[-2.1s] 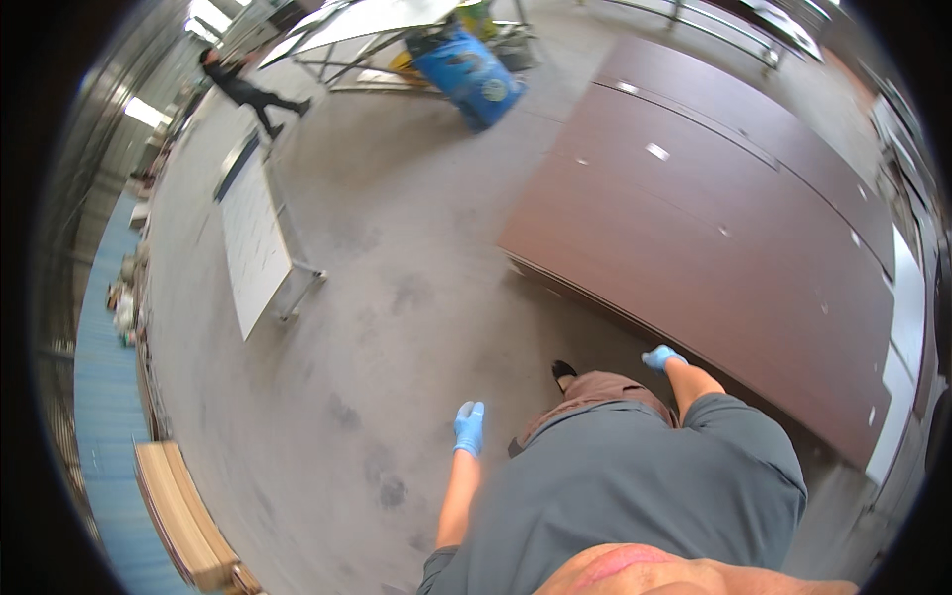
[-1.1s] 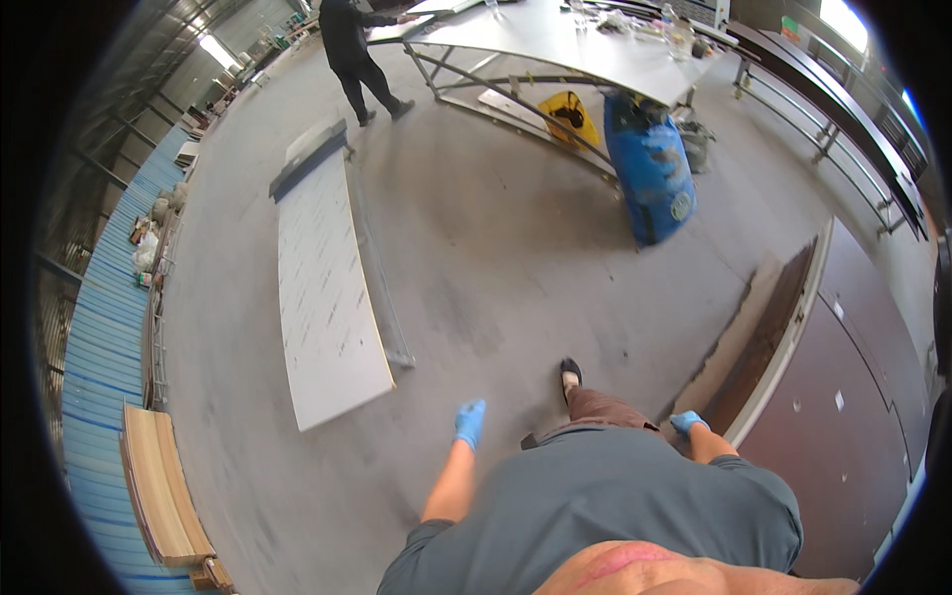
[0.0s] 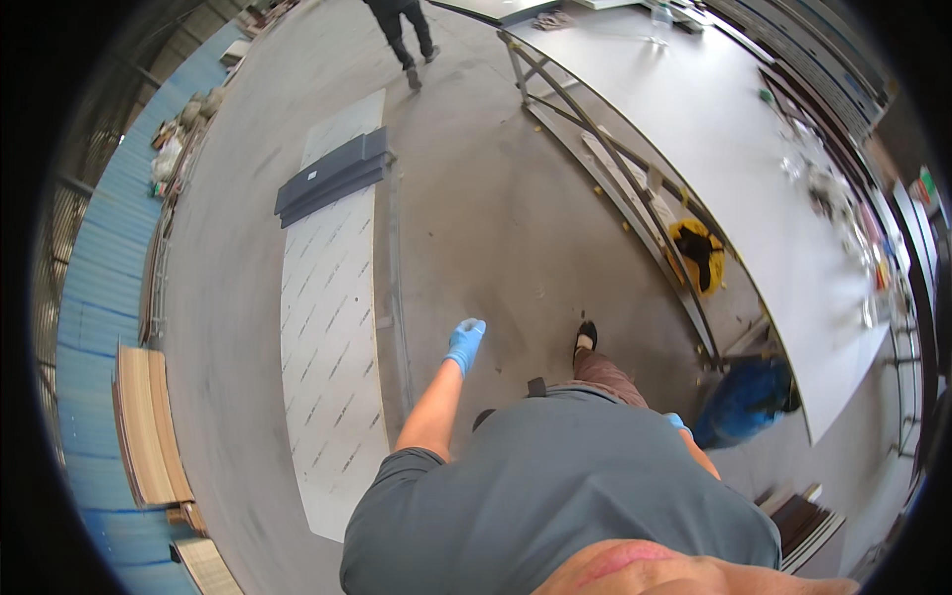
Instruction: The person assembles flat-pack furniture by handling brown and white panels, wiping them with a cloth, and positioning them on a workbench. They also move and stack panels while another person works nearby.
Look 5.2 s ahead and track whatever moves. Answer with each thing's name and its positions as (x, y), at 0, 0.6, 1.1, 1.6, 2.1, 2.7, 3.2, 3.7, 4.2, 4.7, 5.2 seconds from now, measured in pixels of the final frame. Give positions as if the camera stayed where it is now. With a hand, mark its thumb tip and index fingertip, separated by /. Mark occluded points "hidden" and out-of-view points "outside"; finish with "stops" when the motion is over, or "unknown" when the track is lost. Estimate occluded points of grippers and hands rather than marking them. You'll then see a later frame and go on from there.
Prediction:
stack of long white panels: hidden outside outside outside outside outside (572, 1) (570, 1) outside (563, 6) (557, 7)
left hand: (484, 324)/(480, 325) (468, 260)/(463, 276) (499, 78)/(493, 82) (534, 34)/(532, 36) outside outside outside outside outside outside outside
right hand: (651, 414)/(653, 425) (627, 122)/(632, 128) (638, 62)/(647, 68) (657, 50)/(668, 57) (637, 30)/(646, 39) (630, 18)/(626, 28) (631, 15)/(628, 23) (630, 17)/(627, 27) (618, 27)/(611, 39) (620, 46)/(612, 61) (604, 37)/(604, 58)

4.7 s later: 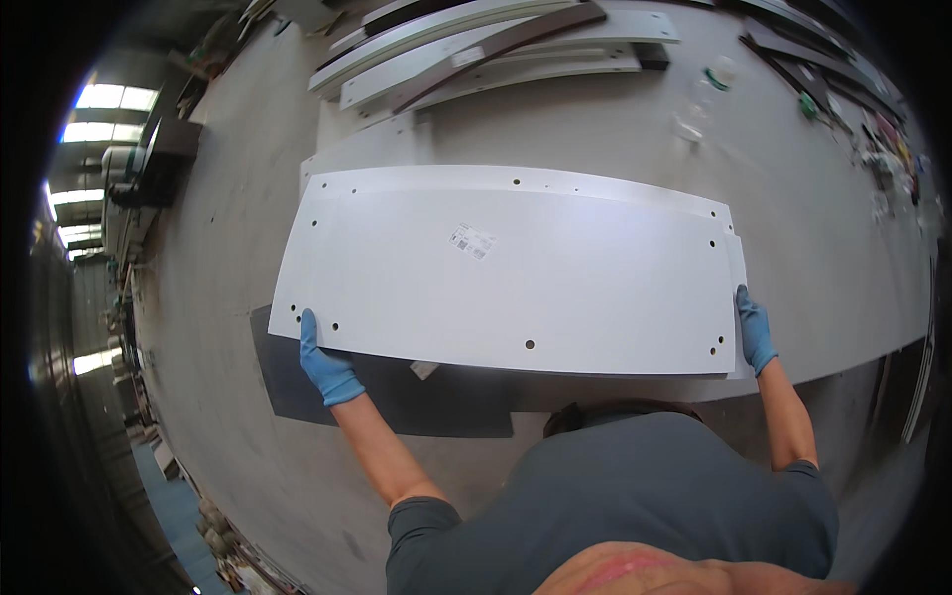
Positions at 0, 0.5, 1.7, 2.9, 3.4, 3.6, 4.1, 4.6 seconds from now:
stack of long white panels: (518, 268) (545, 321) (539, 222) (546, 195) stops
small square white panel: (364, 149) (364, 149) (364, 149) (276, 240) (276, 236) (257, 258) (342, 345) (678, 450)
left hand: (307, 313)/(313, 297) (304, 326)/(308, 309) (374, 311)/(386, 313) (229, 293)/(223, 303) (216, 291)/(227, 299) (187, 319)/(197, 317) (245, 437)/(264, 432) (547, 515)/(555, 496)
right hand: (740, 287)/(725, 302) (786, 359)/(774, 359) (785, 218)/(803, 243) (269, 273)/(298, 258) (267, 261)/(294, 255) (255, 276)/(277, 275) (385, 430)/(407, 398) (725, 585)/(743, 565)

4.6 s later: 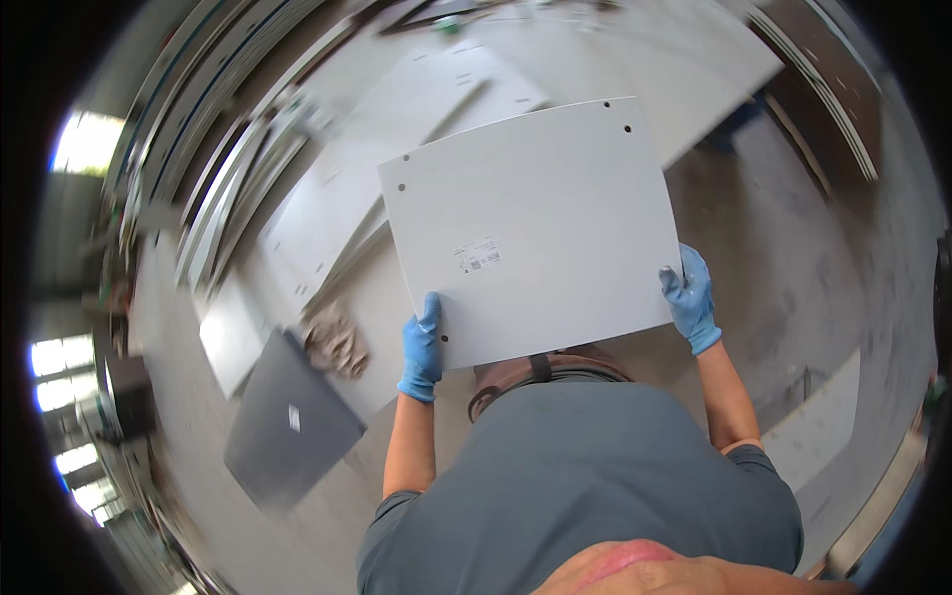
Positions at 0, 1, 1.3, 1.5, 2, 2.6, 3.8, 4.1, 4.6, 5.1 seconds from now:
small square white panel: (535, 235) (863, 199) (911, 243) (916, 226) (923, 248) (919, 199) hidden hidden hidden (885, 90)
left hand: (431, 298)/(448, 302) (856, 165)/(848, 163) (895, 190)/(901, 191) (905, 188)/(909, 193) (923, 212)/(920, 210) (916, 184)/(910, 184) unknown
right hand: (659, 268)/(664, 249) (853, 281)/(838, 267) (894, 255)/(891, 232) (906, 245)/(905, 227) (909, 287)/(903, 283) (921, 238)/(917, 240) (918, 161)/(916, 166) unknown

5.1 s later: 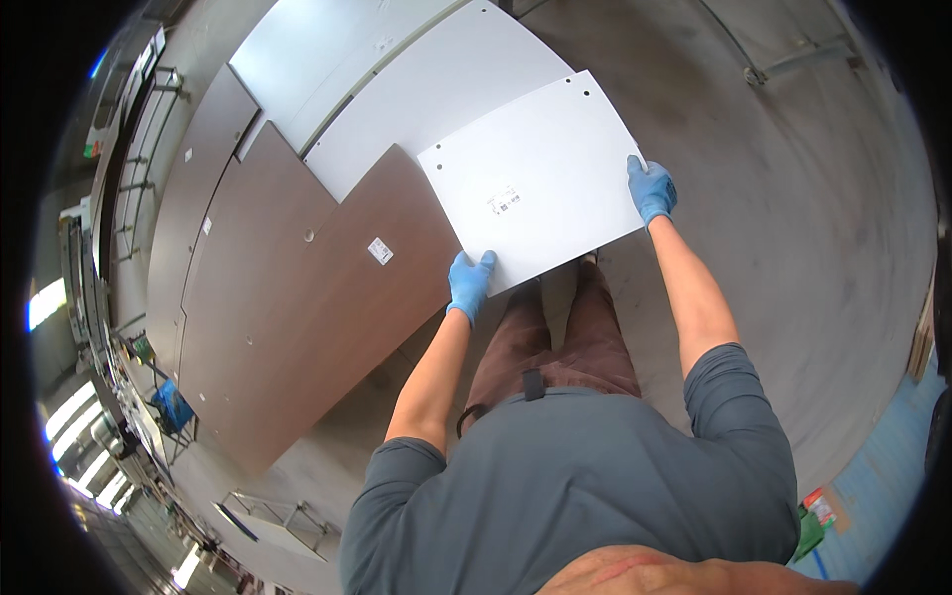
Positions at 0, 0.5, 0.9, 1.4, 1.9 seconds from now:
small square white panel: (533, 181) (518, 149) stops
left hand: (491, 253)/(481, 256) (494, 220)/(481, 225) (506, 236)/(474, 223) (526, 251)/(499, 211) (515, 246)/(505, 214)
right hand: (630, 159)/(638, 174) (595, 113)/(608, 124) (616, 112)/(625, 107) (617, 153)/(632, 145) (595, 118)/(599, 115)

